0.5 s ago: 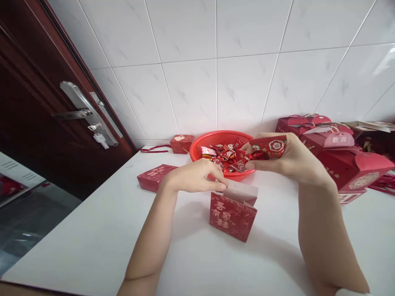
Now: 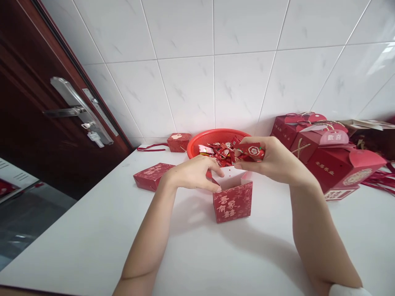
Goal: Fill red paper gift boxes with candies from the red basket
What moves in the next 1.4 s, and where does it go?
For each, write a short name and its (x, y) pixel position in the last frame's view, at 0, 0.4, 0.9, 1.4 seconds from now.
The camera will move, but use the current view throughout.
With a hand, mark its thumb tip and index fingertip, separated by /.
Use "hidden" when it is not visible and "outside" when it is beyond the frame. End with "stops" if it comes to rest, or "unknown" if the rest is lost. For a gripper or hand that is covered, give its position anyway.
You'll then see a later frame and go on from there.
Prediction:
handful of red wrapped candies: (250, 153) (246, 164) (241, 151) (236, 171)
right hand: (235, 163)/(236, 160) (236, 177)/(229, 168) (228, 161)/(232, 157) (225, 175)/(223, 175)

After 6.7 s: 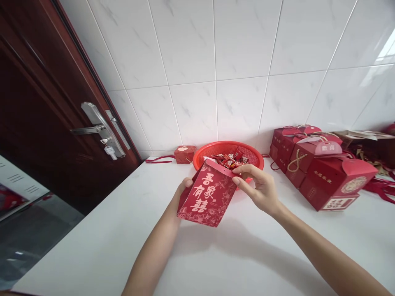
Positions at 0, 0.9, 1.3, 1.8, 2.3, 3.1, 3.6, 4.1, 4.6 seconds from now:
red patterned paper gift pouch: (208, 194) (230, 197) (233, 202) (234, 210) stops
pink snack packet with small candies: (211, 161) (211, 161) (211, 161) (211, 161) (210, 165) (243, 159) (262, 160) (261, 162) (254, 163)
right hand: (234, 177)/(235, 175) (234, 182)/(250, 189) (242, 169)/(252, 179) (241, 181)/(249, 186) (247, 193)/(248, 194) (249, 154)/(245, 156) (260, 153)/(264, 154) (257, 151)/(256, 153) (251, 154)/(250, 155)

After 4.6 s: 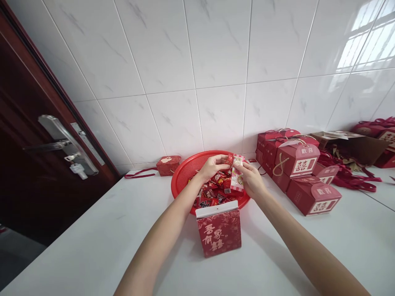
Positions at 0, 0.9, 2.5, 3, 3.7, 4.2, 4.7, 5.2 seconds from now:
pink snack packet with small candies: (238, 173) (243, 169) hidden hidden (240, 164) (234, 170) (243, 162) (237, 176)
left hand: (233, 167)/(233, 160) (216, 184)/(224, 180) (217, 197)/(220, 193) (216, 198)/(220, 192) (221, 162)/(221, 161) (227, 172)/(230, 163) (220, 176)/(223, 161) (212, 209)/(219, 206)

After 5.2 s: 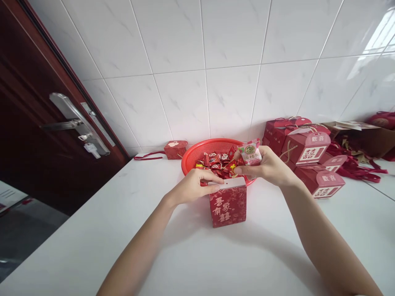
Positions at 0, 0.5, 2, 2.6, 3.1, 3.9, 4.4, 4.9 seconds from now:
pink snack packet with small candies: (250, 155) (241, 173) (245, 162) (230, 175) (224, 189) hidden hidden hidden
left hand: (221, 187)/(226, 185) (225, 200)/(230, 184) (226, 204)/(230, 183) (226, 203)/(232, 189) (225, 205)/(233, 183) (223, 201)/(231, 183) (218, 188)/(227, 170) (218, 178)/(223, 174)
right hand: (234, 175)/(236, 164) (232, 185)/(230, 181) (241, 153)/(239, 154) (227, 172)/(225, 162) (229, 195)/(226, 196) (241, 185)/(234, 174) (238, 182)/(246, 187) (240, 172)/(238, 174)

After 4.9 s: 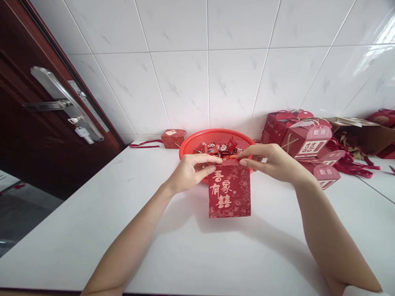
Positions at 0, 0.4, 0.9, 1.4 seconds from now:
red patterned paper gift pouch: (230, 190) (233, 187) (289, 140) (376, 164)
right hand: (240, 161)/(237, 163) (239, 161)/(244, 167) (324, 122)/(326, 127) outside

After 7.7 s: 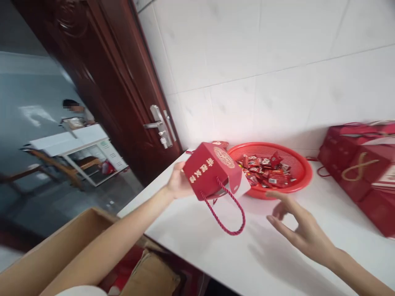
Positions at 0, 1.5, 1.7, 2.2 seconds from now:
red gift box with rope handles: (213, 172) (266, 219) (263, 222) (270, 216)
left hand: (198, 157)/(221, 170) (256, 222)/(270, 215) (250, 234)/(269, 218) (265, 213)/(262, 208)
right hand: (273, 216)/(269, 196) (271, 192)/(282, 203) (269, 189)/(282, 201) (286, 220)/(262, 202)

